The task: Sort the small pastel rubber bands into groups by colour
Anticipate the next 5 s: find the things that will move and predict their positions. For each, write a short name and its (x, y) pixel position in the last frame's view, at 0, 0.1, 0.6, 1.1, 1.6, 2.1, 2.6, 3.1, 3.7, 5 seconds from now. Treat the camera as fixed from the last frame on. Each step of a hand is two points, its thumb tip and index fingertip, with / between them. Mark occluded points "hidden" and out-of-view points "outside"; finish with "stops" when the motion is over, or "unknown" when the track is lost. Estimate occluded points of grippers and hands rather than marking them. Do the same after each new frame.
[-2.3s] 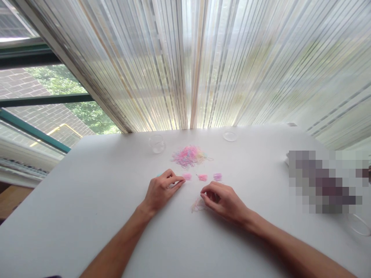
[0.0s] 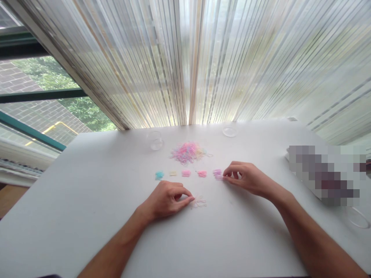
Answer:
pink rubber band: hidden hidden hidden hidden hidden hidden hidden (198, 202) (198, 200) (197, 194)
left hand: (191, 197)/(191, 200) (191, 197)/(192, 199) (192, 210)/(191, 204) (192, 203)/(194, 206) (195, 203)/(196, 205) (195, 204)/(196, 205) (194, 206)/(195, 199) (192, 201)/(192, 198) (195, 199)/(194, 199) (189, 195)/(191, 197)
right hand: (224, 178)/(225, 181) (226, 177)/(227, 181) (208, 198)/(205, 197) (203, 203)/(199, 203) (203, 203)/(200, 204) (204, 203)/(201, 205) (207, 200)/(203, 203) (208, 200)/(204, 203) (203, 202)/(200, 202) (206, 192)/(205, 198)

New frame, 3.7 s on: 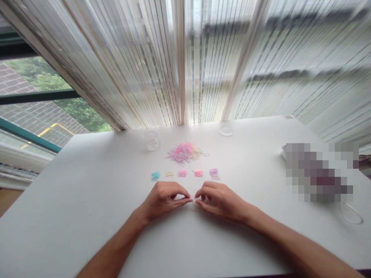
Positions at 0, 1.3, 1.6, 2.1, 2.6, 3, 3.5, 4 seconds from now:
pink rubber band: (194, 200) (193, 194) (181, 178) stops
left hand: (190, 199)/(190, 199) (185, 194)/(187, 196) (177, 180)/(179, 179) (176, 176)/(178, 176) (176, 176)/(177, 178) (177, 178)/(177, 179) (177, 178)/(180, 178) (177, 179)/(180, 177)
right hand: (199, 201)/(196, 201) (201, 192)/(201, 197) (201, 192)/(199, 195) (201, 195)/(200, 198) (202, 194)/(201, 198) stops

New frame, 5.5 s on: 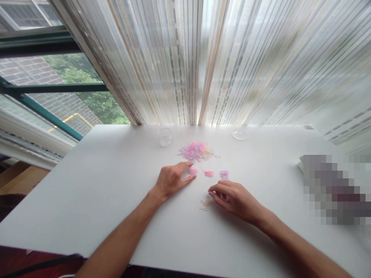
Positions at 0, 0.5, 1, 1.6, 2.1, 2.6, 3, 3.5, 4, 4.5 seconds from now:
yellow rubber band: hidden hidden hidden (202, 196) (180, 172) stops
left hand: (192, 175)/(192, 165) (192, 174)/(193, 167) (198, 201)/(203, 197) (195, 195)/(198, 198) (175, 172)/(176, 174) (176, 171)/(177, 173) (176, 172)/(178, 171) (177, 171)/(177, 169) (180, 172)/(182, 171) (180, 172)/(182, 171)
right hand: (212, 193)/(210, 197) (212, 193)/(210, 197) (218, 202)/(213, 203) (213, 204)/(212, 207) stops

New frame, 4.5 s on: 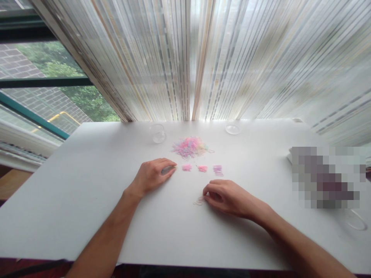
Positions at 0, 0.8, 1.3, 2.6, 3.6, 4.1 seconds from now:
yellow rubber band: hidden hidden (200, 192) (201, 193) (173, 168) (173, 168)
left hand: (173, 168)/(175, 167) (192, 191)/(199, 186) (195, 193)/(198, 195) (195, 193)/(198, 194) (168, 169)/(169, 169) (168, 169)/(169, 170)

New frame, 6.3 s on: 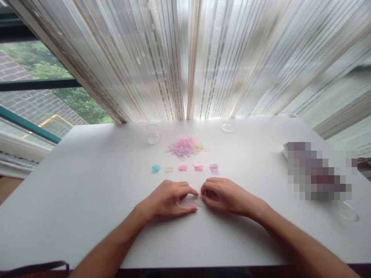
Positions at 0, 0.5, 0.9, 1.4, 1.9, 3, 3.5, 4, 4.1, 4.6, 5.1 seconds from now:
pink rubber band: (198, 202) (199, 203) (199, 197) (197, 193) (197, 189) (183, 173) (181, 170) (182, 171) (181, 171) (183, 172) hidden
left hand: (194, 209)/(197, 198) (193, 203)/(195, 205) (193, 197)/(195, 197) (190, 192)/(193, 194) (187, 189)/(190, 190) (178, 173)/(180, 174) (175, 171)/(177, 171) (175, 172)/(177, 172) (175, 172)/(177, 172) (185, 185)/(187, 184) (193, 193)/(195, 195)
right hand: (206, 197)/(204, 200) (207, 206)/(207, 204) (208, 198)/(207, 201) (206, 194)/(205, 196) (207, 190)/(207, 194) (205, 190)/(203, 194) (205, 190)/(203, 194) (205, 191)/(203, 194) (205, 192)/(203, 194) (210, 195)/(208, 197) (205, 196)/(204, 197)

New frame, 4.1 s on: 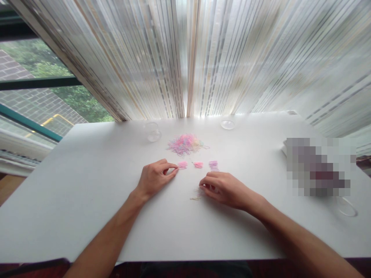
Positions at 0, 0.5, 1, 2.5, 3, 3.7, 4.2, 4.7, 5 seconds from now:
yellow rubber band: hidden (198, 194) (198, 191) (195, 184) (172, 166) (168, 166) stops
left hand: (175, 169)/(177, 169) (184, 181)/(187, 181) (193, 190)/(195, 191) (188, 184)/(190, 187) (168, 167)/(170, 169) (163, 167)/(164, 168) stops

